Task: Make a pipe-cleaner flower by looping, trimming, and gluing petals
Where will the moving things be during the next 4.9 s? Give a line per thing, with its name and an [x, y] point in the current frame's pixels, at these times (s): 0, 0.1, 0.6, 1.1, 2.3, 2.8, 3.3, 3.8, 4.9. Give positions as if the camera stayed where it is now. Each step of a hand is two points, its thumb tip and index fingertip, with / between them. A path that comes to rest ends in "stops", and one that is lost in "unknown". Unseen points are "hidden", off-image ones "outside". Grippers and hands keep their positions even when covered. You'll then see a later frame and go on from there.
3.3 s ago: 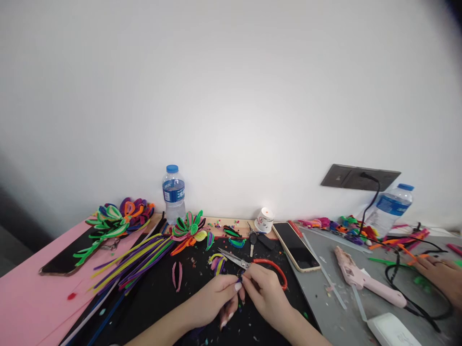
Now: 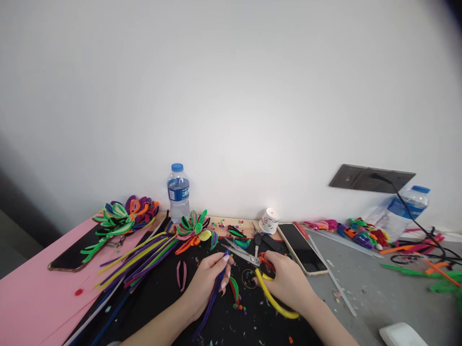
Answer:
purple pipe cleaner: [212, 299] [212, 298] [215, 307] [223, 312] [223, 318] [219, 327] [203, 337] [246, 285] [218, 318]
blue pipe cleaner: [216, 293] [216, 292] [220, 301] [229, 311] [233, 316] [232, 329] [208, 335] [206, 330] [223, 316]
left hand: [230, 255]/[233, 264] [231, 256]/[234, 264] [239, 267]/[246, 279] [245, 281]/[254, 295] [245, 284]/[247, 302] [250, 300]/[248, 319] [250, 295]/[243, 310] [247, 283]/[243, 303] [247, 284]/[248, 305]
right hand: [260, 277]/[268, 270] [262, 270]/[270, 266] [263, 269]/[260, 261] [251, 279]/[254, 281] [251, 280]/[247, 286] [248, 288]/[254, 304] [249, 286]/[253, 302] [246, 275]/[257, 288] [250, 269]/[257, 280]

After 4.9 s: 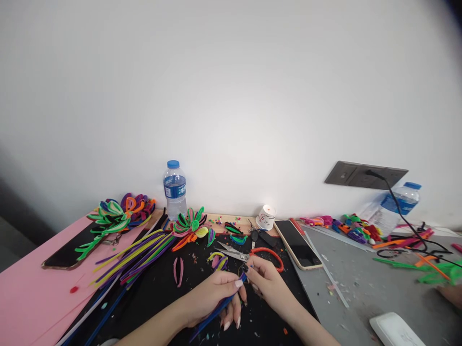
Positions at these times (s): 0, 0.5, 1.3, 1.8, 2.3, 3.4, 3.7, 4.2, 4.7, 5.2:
purple pipe cleaner: [214, 312] [227, 284] [237, 292] [233, 302] [232, 304] [228, 261] [214, 247] [217, 250] [221, 253] [221, 260]
blue pipe cleaner: [219, 310] [251, 259] [244, 245] [244, 245] [244, 245] [244, 245] [244, 245] [238, 244] [235, 257] [235, 263]
left hand: [243, 280]/[244, 299] [218, 245]/[223, 254] [237, 266]/[235, 281] [240, 276]/[239, 296] [242, 279]/[238, 301] [234, 261]/[239, 264] [221, 249]/[224, 262] [223, 252]/[230, 255] [226, 255]/[232, 248] [228, 260]/[231, 245]
right hand: [246, 265]/[253, 276] [269, 244]/[274, 253] [240, 279]/[248, 284] [243, 275]/[246, 276] [243, 269]/[247, 274] [242, 267]/[247, 278] [250, 265]/[244, 264] [250, 257]/[241, 253] [250, 268]/[242, 265] [250, 273]/[241, 270]

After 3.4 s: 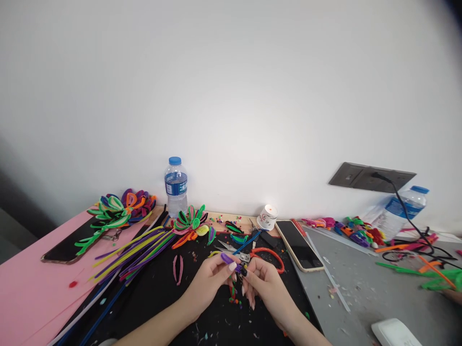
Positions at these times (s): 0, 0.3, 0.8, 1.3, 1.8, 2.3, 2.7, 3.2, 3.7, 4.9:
purple pipe cleaner: [229, 260] [214, 245] [218, 249] [221, 252] [222, 259] hidden hidden hidden hidden hidden
blue pipe cleaner: [246, 243] [246, 243] [239, 244] [237, 257] [236, 264] [229, 264] [225, 261] [231, 270] [240, 287] [246, 287]
left hand: [235, 261]/[240, 264] [221, 248]/[224, 262] [223, 251]/[230, 255] [227, 254]/[232, 247] [229, 259]/[232, 244] [222, 252]/[230, 263] [233, 267]/[235, 282] [234, 267]/[235, 287] [239, 283]/[239, 302] [242, 297]/[242, 307]
right hand: [243, 268]/[247, 278] [251, 265]/[244, 264] [250, 257]/[241, 252] [251, 268]/[243, 265] [250, 273]/[242, 270] [244, 278]/[239, 275] [243, 276]/[242, 277] [250, 267]/[252, 273] [250, 266]/[254, 270] [248, 269]/[252, 273]

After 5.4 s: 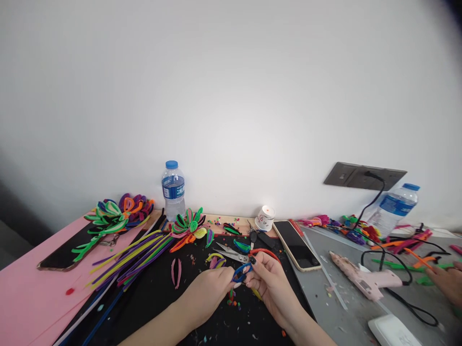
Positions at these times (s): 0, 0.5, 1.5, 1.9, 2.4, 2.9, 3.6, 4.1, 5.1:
blue pipe cleaner: [241, 272] [240, 269] [239, 269] [241, 271] [242, 269] [238, 256] [245, 265] [244, 267] [249, 285]
left hand: [231, 282]/[230, 289] [229, 278]/[228, 286] [230, 274]/[230, 284] [230, 274]/[228, 288] [231, 267]/[230, 289] [226, 259]/[226, 278] [236, 269]/[234, 287] [234, 267]/[230, 281] [240, 287]/[231, 305]
right hand: [253, 259]/[257, 268] [252, 261]/[256, 270] [253, 259]/[257, 267] [253, 257]/[256, 265] [252, 262]/[250, 266] [250, 258]/[250, 269] [245, 264]/[248, 271] [244, 266]/[249, 279] [238, 294]/[243, 286]

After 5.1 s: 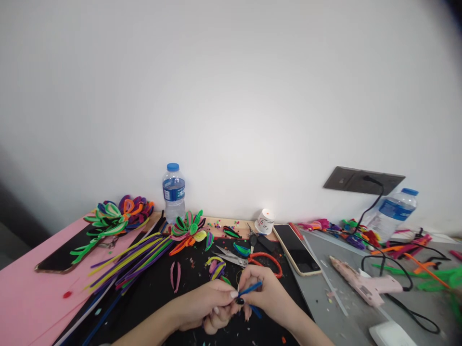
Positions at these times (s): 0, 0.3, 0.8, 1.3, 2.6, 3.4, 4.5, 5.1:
purple pipe cleaner: hidden hidden hidden hidden hidden [239, 299] [232, 296] [225, 300]
blue pipe cleaner: [249, 289] [249, 286] [247, 309] [241, 298] [246, 298] [246, 268] [224, 264] [227, 266]
left hand: [240, 291]/[231, 309] [239, 285]/[235, 301] [238, 294]/[232, 308] [239, 295]/[232, 309] [238, 285]/[231, 298] [242, 286]/[240, 304] [234, 269]/[233, 283] [234, 267]/[230, 280]
right hand: [238, 299]/[243, 290] [240, 293]/[245, 283] [238, 304]/[242, 294] [236, 300]/[239, 312] [241, 291]/[241, 289] [239, 281]/[246, 299] [236, 291]/[236, 278] [233, 293]/[237, 287]

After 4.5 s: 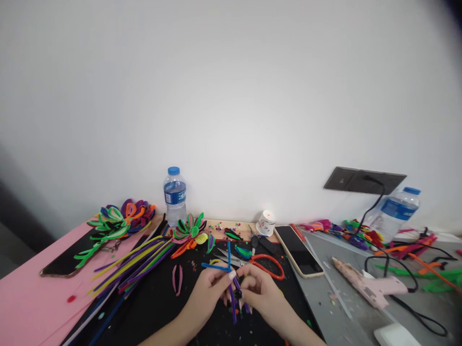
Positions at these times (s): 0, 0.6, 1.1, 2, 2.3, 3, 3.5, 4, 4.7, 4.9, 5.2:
purple pipe cleaner: [234, 299] [227, 303] [231, 314] [231, 311] [229, 291] [238, 298] [241, 300] [227, 279] [227, 277] [230, 282] [231, 291]
blue pipe cleaner: [226, 266] [229, 268] [238, 288] [237, 283] [232, 270] [232, 277] [243, 311] [231, 270] [232, 272] [237, 272] [241, 272]
left hand: [236, 271]/[235, 285] [235, 269]/[232, 282] [244, 292]/[242, 300] [244, 280]/[243, 295] [237, 270]/[239, 276] [232, 277]/[240, 273] [246, 308]/[243, 308] [233, 267]/[227, 278] [232, 267]/[225, 277] [235, 270]/[228, 281] [237, 277]/[229, 287]
right hand: [238, 294]/[238, 280] [236, 296]/[239, 290] [241, 287]/[239, 279] [246, 273]/[254, 285] [241, 280]/[247, 280] [250, 267]/[259, 277] [246, 277]/[255, 286] [249, 288]/[251, 280] [248, 281]/[248, 287] [252, 275]/[255, 283] [255, 269]/[259, 279]

